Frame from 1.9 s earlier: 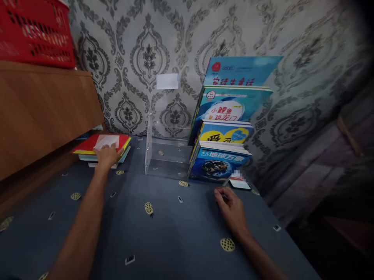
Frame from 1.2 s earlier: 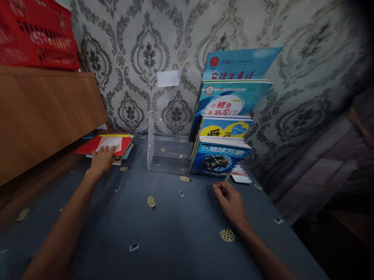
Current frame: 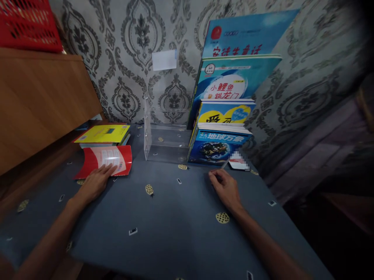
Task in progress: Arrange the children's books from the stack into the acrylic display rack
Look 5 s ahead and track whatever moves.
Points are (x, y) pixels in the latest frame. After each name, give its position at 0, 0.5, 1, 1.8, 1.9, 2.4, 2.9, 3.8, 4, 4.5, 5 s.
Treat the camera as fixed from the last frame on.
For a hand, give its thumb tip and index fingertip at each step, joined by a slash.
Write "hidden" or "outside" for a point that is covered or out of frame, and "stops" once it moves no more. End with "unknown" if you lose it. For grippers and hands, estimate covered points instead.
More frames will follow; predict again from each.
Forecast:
red children's puzzle book: (106, 162) (111, 174) (143, 194) (187, 205) (187, 205) (184, 203) (184, 198) (183, 203) (183, 202) (184, 203) (181, 211)
left hand: (103, 177)/(116, 166) (107, 189)/(120, 178) (137, 213)/(155, 202) (185, 222)/(190, 215) (169, 197)/(176, 192) (159, 174)/(164, 174) (158, 167)/(162, 167) (158, 167)/(159, 167) (158, 168)/(160, 167) (162, 174)/(162, 173) (166, 200)/(167, 190)
right hand: (209, 172)/(208, 177) (209, 172)/(208, 178) (199, 179)/(199, 184) (189, 193)/(184, 186) (189, 194)/(183, 185) (182, 200)/(174, 193) (150, 226)/(143, 211) (194, 192)/(187, 181) (208, 201)/(202, 182) (210, 206)/(206, 181) (204, 209)/(203, 191)

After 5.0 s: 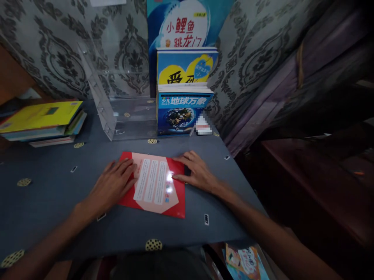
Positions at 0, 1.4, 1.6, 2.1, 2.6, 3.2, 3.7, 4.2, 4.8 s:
red children's puzzle book: (151, 183) (96, 181) (97, 180) (97, 179) (96, 179) (106, 181) (115, 174) (114, 177) (114, 178)
left hand: (135, 177)/(137, 167) (133, 164)/(130, 161) (134, 161)/(131, 160) (131, 159)/(131, 159) (132, 163)/(131, 158) (108, 170)/(108, 163) (139, 202)/(137, 183) (137, 197)/(139, 187) (134, 197)/(141, 189)
right hand: (172, 176)/(171, 160) (142, 165)/(135, 165) (151, 155)/(143, 147) (148, 158)/(141, 145) (146, 163)/(135, 155) (130, 151)/(127, 148) (126, 148)/(121, 142) (144, 169)/(134, 166) (156, 186)/(143, 179)

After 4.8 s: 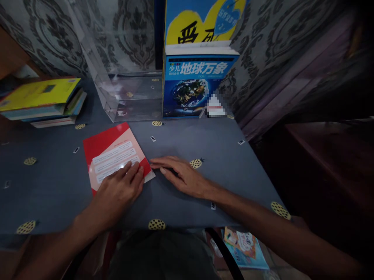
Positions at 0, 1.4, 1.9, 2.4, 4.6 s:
red children's puzzle book: (116, 159) (118, 163) (122, 160) (122, 157) (130, 148)
left hand: (137, 180)/(145, 172) (122, 164)/(129, 153) unknown
right hand: (160, 169)/(147, 161) (138, 171)/(135, 163) (122, 140)/(121, 133) (125, 143)/(125, 134) (183, 150)/(169, 161)

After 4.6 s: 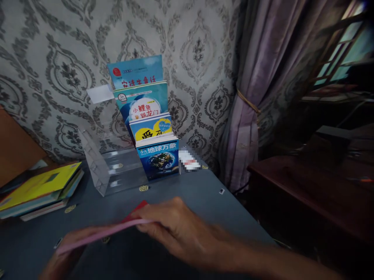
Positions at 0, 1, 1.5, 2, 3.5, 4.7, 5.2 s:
red children's puzzle book: (108, 229) (125, 200) (128, 197) (125, 202) (138, 230) (143, 231) (142, 230)
left hand: (80, 242)/(103, 233) (128, 209)/(127, 201) (136, 212)/(134, 203) (135, 214)/(134, 206) (122, 209)/(126, 209) (132, 212)/(134, 206) (131, 211)/(136, 203)
right hand: (139, 228)/(133, 240) (149, 217)/(144, 206) (149, 216)/(144, 208) (150, 215)/(144, 210) (150, 211)/(149, 217) (152, 206)/(154, 198) (152, 206)/(153, 199)

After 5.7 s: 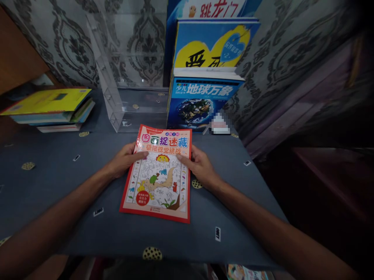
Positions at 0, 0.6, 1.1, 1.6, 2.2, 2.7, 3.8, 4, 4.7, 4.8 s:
red children's puzzle book: (160, 172) (159, 169) (159, 171) (159, 170) (159, 171) (156, 168) (153, 163) (153, 162) (137, 128) (136, 129)
left hand: (151, 154)/(154, 148) (151, 154)/(154, 146) (151, 156)/(153, 146) (150, 155)/(154, 145) (150, 156)/(153, 146) (147, 149)/(145, 143) (141, 157)/(152, 144) (139, 155)/(150, 142) (127, 125)/(131, 121) (129, 129)/(131, 122)
right hand: (175, 155)/(175, 147) (175, 156)/(175, 147) (175, 156)/(175, 147) (176, 156)/(175, 148) (176, 155)/(175, 147) (171, 166)/(166, 158) (172, 170)/(162, 163) (171, 170)/(161, 163) (156, 137)/(154, 133) (155, 139)/(153, 136)

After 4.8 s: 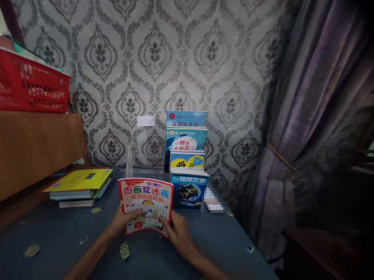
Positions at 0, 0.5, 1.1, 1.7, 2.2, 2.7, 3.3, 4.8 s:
red children's puzzle book: (146, 207) (148, 204) (148, 205) (142, 191) (138, 163) (139, 127) (142, 127) (146, 134)
left hand: (143, 208)/(143, 201) (143, 213)/(142, 203) (135, 203)/(136, 198) (128, 188)/(124, 192) (120, 162)/(113, 173) (115, 125)/(114, 122) (122, 124)/(121, 120) (133, 127)/(133, 125)
right hand: (161, 218)/(158, 214) (159, 222)/(156, 222) (162, 212)/(159, 206) (158, 186)/(164, 196) (156, 165)/(157, 172) (155, 126)/(154, 123) (159, 124)/(157, 120) (157, 130)/(158, 124)

